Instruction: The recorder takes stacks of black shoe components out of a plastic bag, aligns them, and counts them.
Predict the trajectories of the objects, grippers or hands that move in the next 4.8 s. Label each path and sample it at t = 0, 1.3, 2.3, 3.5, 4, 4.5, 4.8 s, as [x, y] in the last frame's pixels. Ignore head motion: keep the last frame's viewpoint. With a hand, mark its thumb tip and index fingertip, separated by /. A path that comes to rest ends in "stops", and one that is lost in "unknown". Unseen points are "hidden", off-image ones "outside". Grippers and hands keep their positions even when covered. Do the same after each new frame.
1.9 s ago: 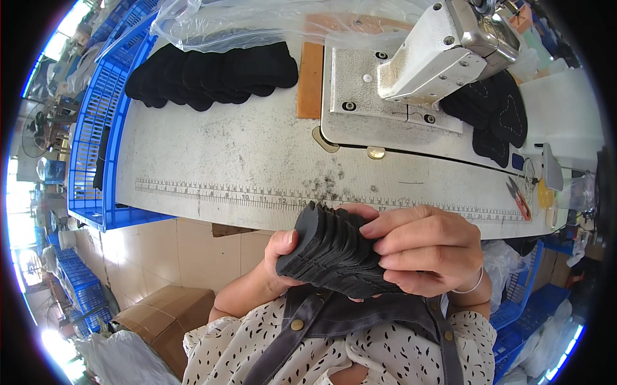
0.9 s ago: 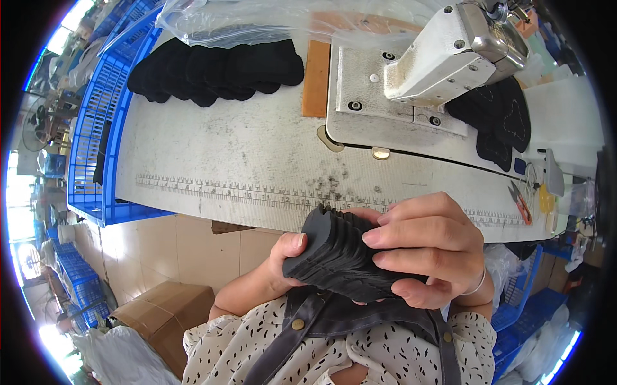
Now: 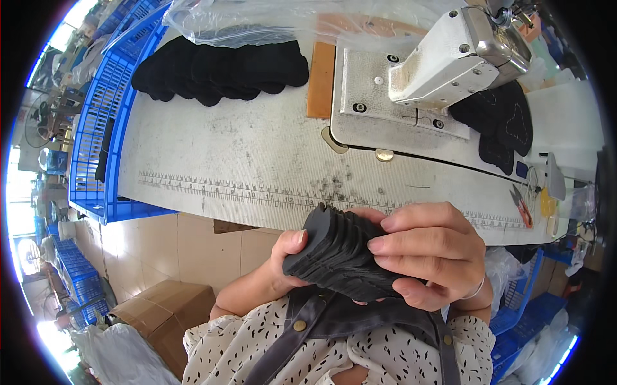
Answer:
left hand: [292, 238]/[373, 212] [303, 235]/[376, 216] [286, 223]/[369, 219] [285, 217]/[378, 215] [279, 215]/[377, 215] [301, 211]/[384, 218] [296, 210]/[380, 217]
right hand: [391, 280]/[386, 255] [394, 294]/[386, 265] [388, 299]/[379, 264] [384, 294]/[383, 264] [385, 294]/[384, 264] [396, 279]/[398, 275] [393, 273]/[401, 267]

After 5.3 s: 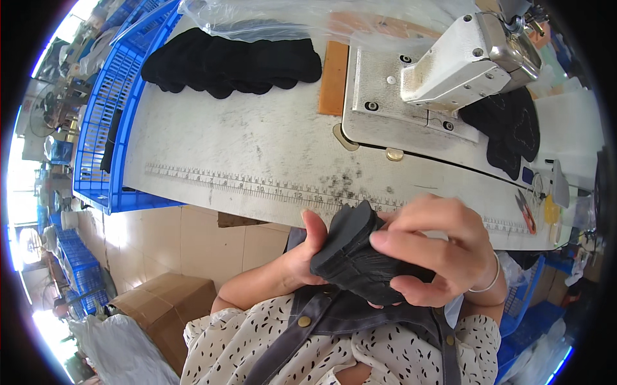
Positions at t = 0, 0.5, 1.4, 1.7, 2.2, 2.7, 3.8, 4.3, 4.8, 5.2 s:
thick stack of black shoe pieces: [359, 256] [361, 256] [360, 257] [360, 257] [361, 257] [363, 256] [381, 186] [395, 190] [386, 184] [400, 182]
small stack of black shoe pieces: hidden hidden hidden hidden hidden hidden hidden hidden [426, 180] [444, 180]
left hand: [291, 212]/[392, 211] [295, 207]/[394, 210] [273, 204]/[398, 214] [298, 207]/[391, 216] unknown
right hand: [395, 278]/[380, 240] [396, 275]/[387, 224] [395, 273]/[385, 230] [395, 272]/[383, 231] [396, 275]/[385, 232] [396, 274]/[387, 233] [390, 221]/[408, 151] [402, 212]/[415, 141] [412, 201]/[424, 137] [448, 198]/[458, 144]

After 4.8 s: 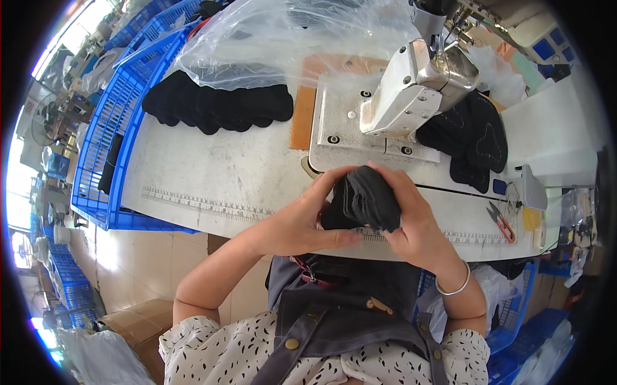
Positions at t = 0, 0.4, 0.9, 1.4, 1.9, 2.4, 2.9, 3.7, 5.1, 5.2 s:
thick stack of black shoe pieces: [345, 206] [359, 204] [383, 204] [363, 200] stops
small stack of black shoe pieces: [376, 198] [403, 200] [417, 193] [414, 198] stops
translucent plastic bag: [291, 42] [291, 42] [291, 42] [304, 22] [296, 8] [322, 9] outside [320, 0] outside outside
left hand: [357, 242]/[354, 169] [356, 232]/[366, 162] [365, 231]/[387, 184] [312, 36]/[305, 44] [323, 70]/[335, 56] outside outside outside [297, 7]/[289, 9] [296, 23]/[287, 2]
right hand: [372, 220]/[374, 162] [414, 218]/[415, 165] [403, 227]/[406, 179] [420, 232]/[447, 190] [479, 87]/[472, 73] [403, 5]/outside outside [399, 50]/[376, 31] [383, 24]/[369, 12] [378, 48]/[356, 34]

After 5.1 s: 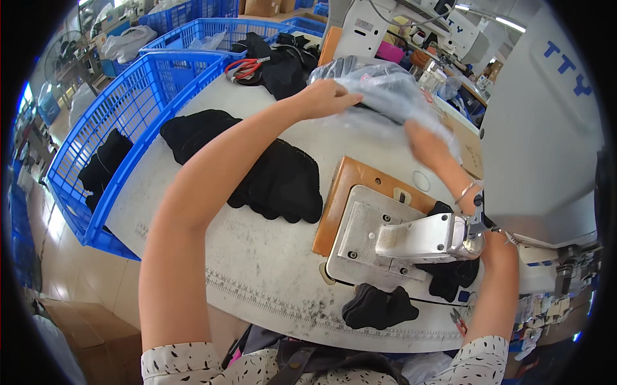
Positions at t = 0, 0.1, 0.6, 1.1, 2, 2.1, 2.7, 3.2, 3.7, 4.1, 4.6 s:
translucent plastic bag: [390, 108] [384, 111] [382, 103] [385, 122] [386, 105] [388, 107] [380, 130] stops
left hand: [353, 104]/[343, 99] [344, 116]/[344, 90] [348, 95]/[341, 49] [375, 80]/[370, 96] [350, 64]/[350, 67] [340, 58]/[343, 60] [358, 134]/[360, 123] [340, 143]/[347, 128] [334, 149]/[331, 143] [346, 146]/[359, 138] [347, 141]/[360, 142]
right hand: [412, 142]/[405, 126] [402, 165]/[389, 147] [406, 116]/[411, 86] [422, 100]/[415, 98] [405, 112]/[411, 89] [384, 146]/[389, 124] [377, 150]/[374, 142] [385, 153]/[386, 115] [379, 138]/[378, 117] [385, 134]/[383, 119] [403, 155]/[396, 134]

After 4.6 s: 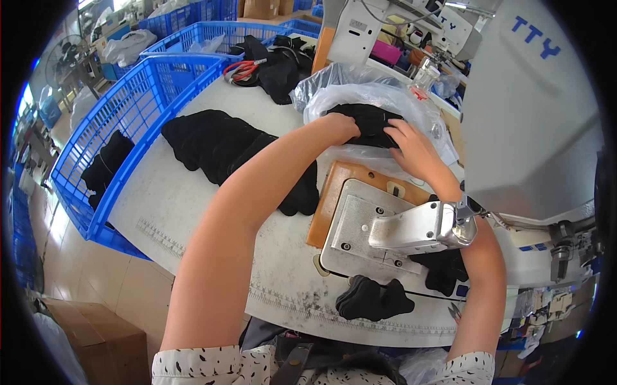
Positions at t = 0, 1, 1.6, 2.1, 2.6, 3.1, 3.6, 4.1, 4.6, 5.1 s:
thin stack of black shoe pieces: [368, 130] [376, 308] [389, 327] [383, 331] [380, 344] [383, 344] [396, 297] stops
left hand: [342, 138]/[355, 139] [363, 317]/[375, 286] [363, 333]/[373, 316] [373, 357]/[393, 316] [377, 372]/[392, 329] [380, 339]/[397, 322] [362, 324]/[385, 287] [373, 197]/[373, 181] [402, 148]/[398, 122] [405, 162]/[401, 133]
right hand: [396, 150]/[389, 130] [377, 317]/[395, 297] [385, 323]/[404, 312] [388, 327]/[389, 289] [379, 332]/[389, 291] [377, 356]/[373, 354] [396, 314]/[396, 306] [411, 322]/[416, 309] stops

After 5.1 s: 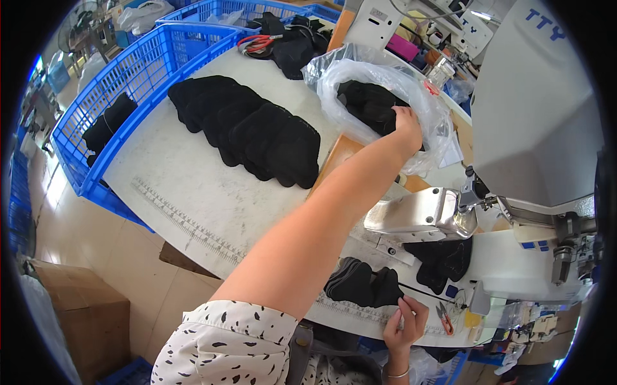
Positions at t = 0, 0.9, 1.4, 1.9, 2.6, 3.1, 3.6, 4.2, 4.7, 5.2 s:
banded bundle of black shoe pieces: hidden [382, 96] [392, 94] [265, 228] [266, 228] [265, 246] [260, 240] [256, 250] [258, 260] [273, 264]
left hand: [409, 153]/[408, 124] [428, 133]/[417, 111] [383, 109]/[388, 74] [266, 259]/[281, 210] [279, 262]/[237, 178] [277, 286]/[240, 192] [267, 289]/[239, 196] [264, 286]/[250, 202] [254, 272]/[262, 278] [263, 274]/[284, 274]
right hand: [398, 312]/[400, 301] [401, 310]/[402, 300] [405, 313]/[407, 303] [469, 201]/[470, 183] [425, 151]/[415, 140] [478, 268]/[484, 253] [239, 286]/[284, 232] [237, 309]/[272, 239] [277, 281]/[284, 271] [294, 279]/[295, 282]

